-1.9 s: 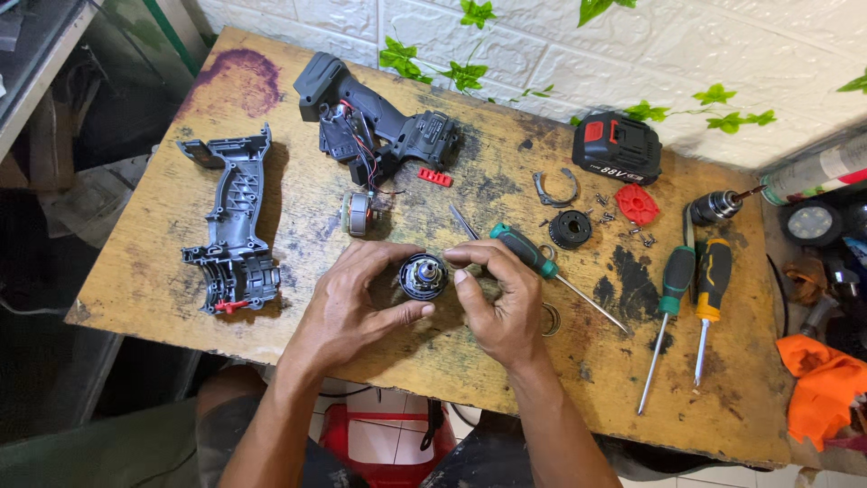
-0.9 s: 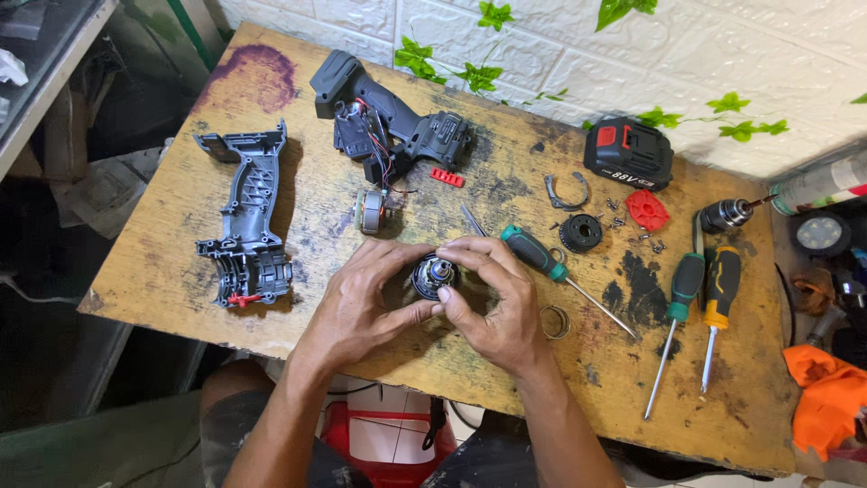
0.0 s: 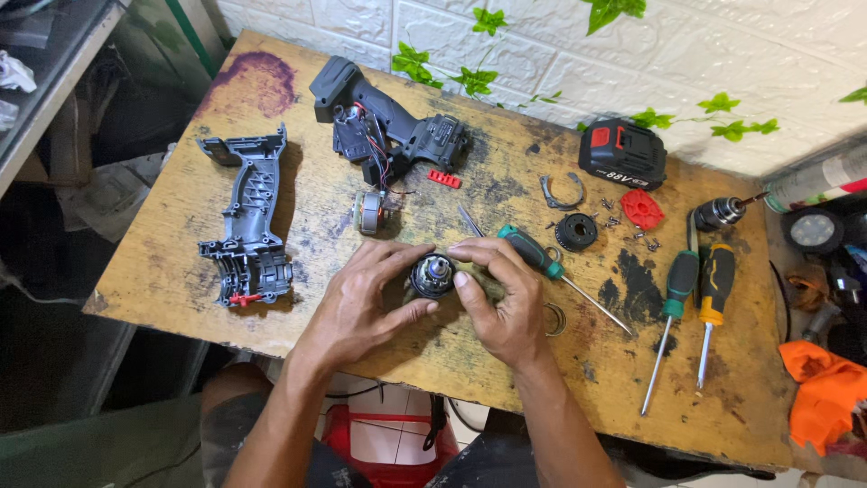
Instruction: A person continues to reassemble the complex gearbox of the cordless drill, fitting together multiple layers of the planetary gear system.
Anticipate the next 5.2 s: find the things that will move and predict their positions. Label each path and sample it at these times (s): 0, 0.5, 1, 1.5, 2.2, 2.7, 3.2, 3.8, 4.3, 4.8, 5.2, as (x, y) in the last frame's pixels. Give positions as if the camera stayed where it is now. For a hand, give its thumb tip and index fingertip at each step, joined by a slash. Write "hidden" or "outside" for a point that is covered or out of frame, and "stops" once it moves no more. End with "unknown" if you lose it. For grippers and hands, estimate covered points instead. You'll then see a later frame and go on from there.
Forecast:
left hand: (433, 305)/(429, 248) (437, 308)/(433, 245) (438, 309)/(434, 246) (438, 306)/(434, 240) (435, 303)/(434, 239) (436, 302)/(426, 227) (435, 306)/(430, 240) (436, 310)/(431, 246) stops
right hand: (460, 272)/(449, 253) (469, 263)/(455, 251) (466, 266)/(454, 255) (453, 282)/(445, 255) (446, 296)/(444, 253) stops

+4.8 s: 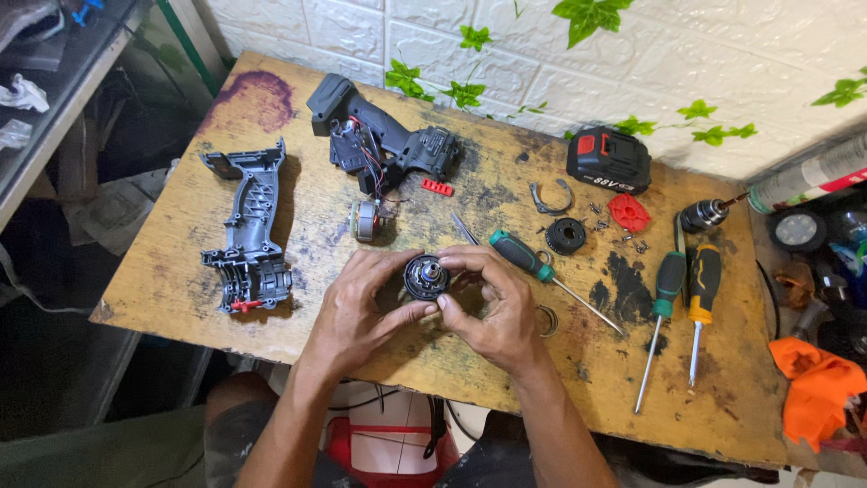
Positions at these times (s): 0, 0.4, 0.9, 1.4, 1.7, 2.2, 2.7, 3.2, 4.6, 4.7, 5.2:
right hand: (437, 296)/(441, 263) (437, 299)/(440, 261) (438, 298)/(442, 259) (436, 299)/(441, 259) (437, 298)/(442, 258) (435, 301)/(440, 259) (422, 307)/(430, 256) (417, 295)/(418, 258) (401, 285)/(422, 265) (402, 281)/(421, 266) (405, 278)/(417, 250)

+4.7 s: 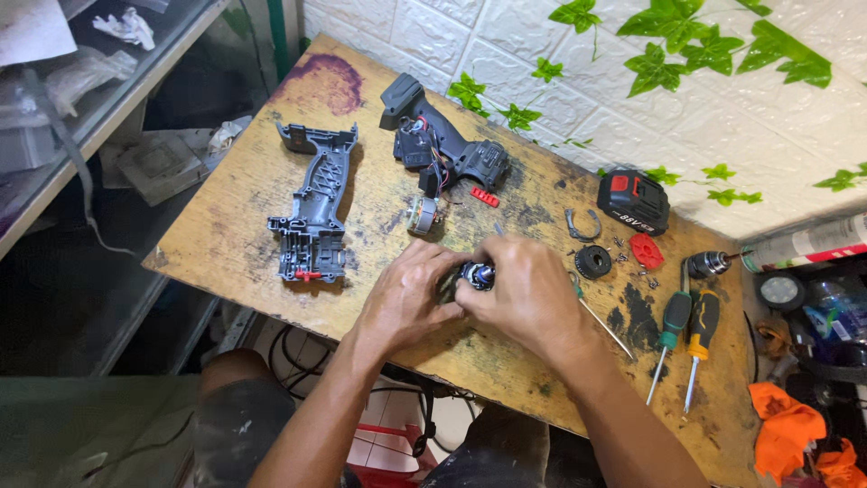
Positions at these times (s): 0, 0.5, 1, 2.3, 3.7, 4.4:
black plastic clutch collar ring: (474, 278) (472, 278) (478, 282) (486, 336) (496, 331) (506, 330)
thin dark notched ring: hidden (491, 265) (549, 296) (552, 310) (497, 330) (506, 329)
left hand: (471, 313)/(472, 260) (472, 308)/(474, 258) (480, 312)/(481, 259) (496, 372)/(483, 305) (484, 332)/(486, 300) (504, 357)/(506, 299)
right hand: (463, 277)/(479, 266) (475, 274)/(488, 251) (532, 307)/(547, 279) (536, 317)/(563, 297) (526, 346)/(538, 310) (499, 330)/(509, 296)

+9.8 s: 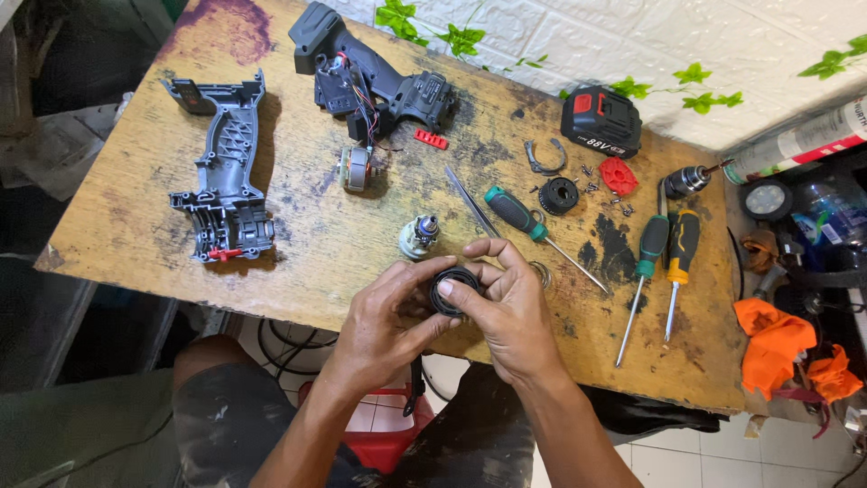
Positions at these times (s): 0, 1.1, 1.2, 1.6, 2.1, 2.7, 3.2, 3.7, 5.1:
black plastic clutch collar ring: (455, 291) (452, 291) (451, 292) (453, 293) (453, 295) (450, 291) (446, 292) (446, 290) (437, 283)
left hand: (460, 320)/(456, 259) (456, 322)/(450, 256) (457, 322)/(451, 256) (455, 324)/(448, 256) (457, 325)/(453, 256) (464, 327)/(449, 260) (462, 325)/(436, 259) (461, 327)/(437, 257) (441, 312)/(440, 256)
right hand: (442, 284)/(466, 250) (442, 289)/(462, 252) (439, 290)/(461, 252) (441, 290)/(459, 250) (437, 291)/(458, 250) (439, 282)/(462, 250) (435, 280)/(461, 252) (438, 280)/(462, 251) (450, 302)/(469, 279)

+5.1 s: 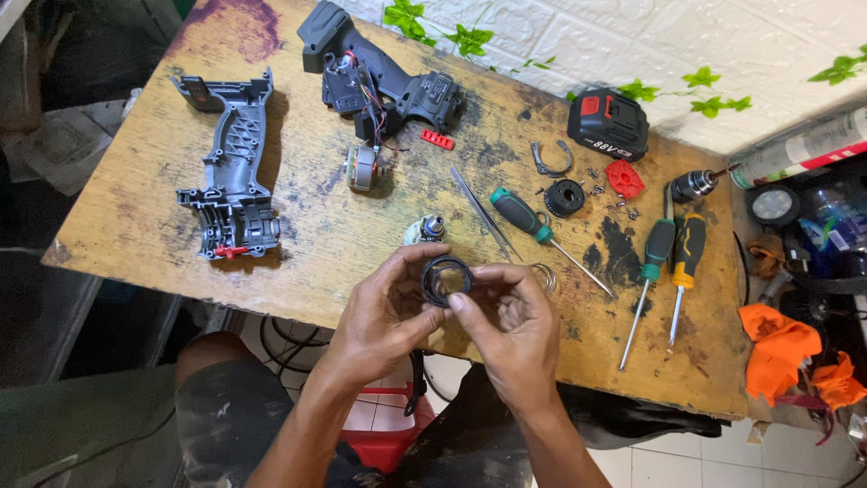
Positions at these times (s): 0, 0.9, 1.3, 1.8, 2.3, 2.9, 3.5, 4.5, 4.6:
left hand: (449, 309)/(449, 253) (446, 303)/(445, 251) (454, 306)/(450, 257) (453, 313)/(450, 254) (451, 311)/(451, 254) (448, 317)/(447, 251) (450, 311)/(444, 244) (461, 324)/(458, 248) (460, 323)/(458, 249)
right hand: (458, 300)/(477, 277) (453, 297)/(468, 271) (462, 285)/(476, 274) (460, 302)/(475, 295) (460, 309)/(462, 293) (450, 273)/(462, 244) (449, 266)/(463, 245) (445, 278)/(454, 244) (439, 279)/(451, 244)

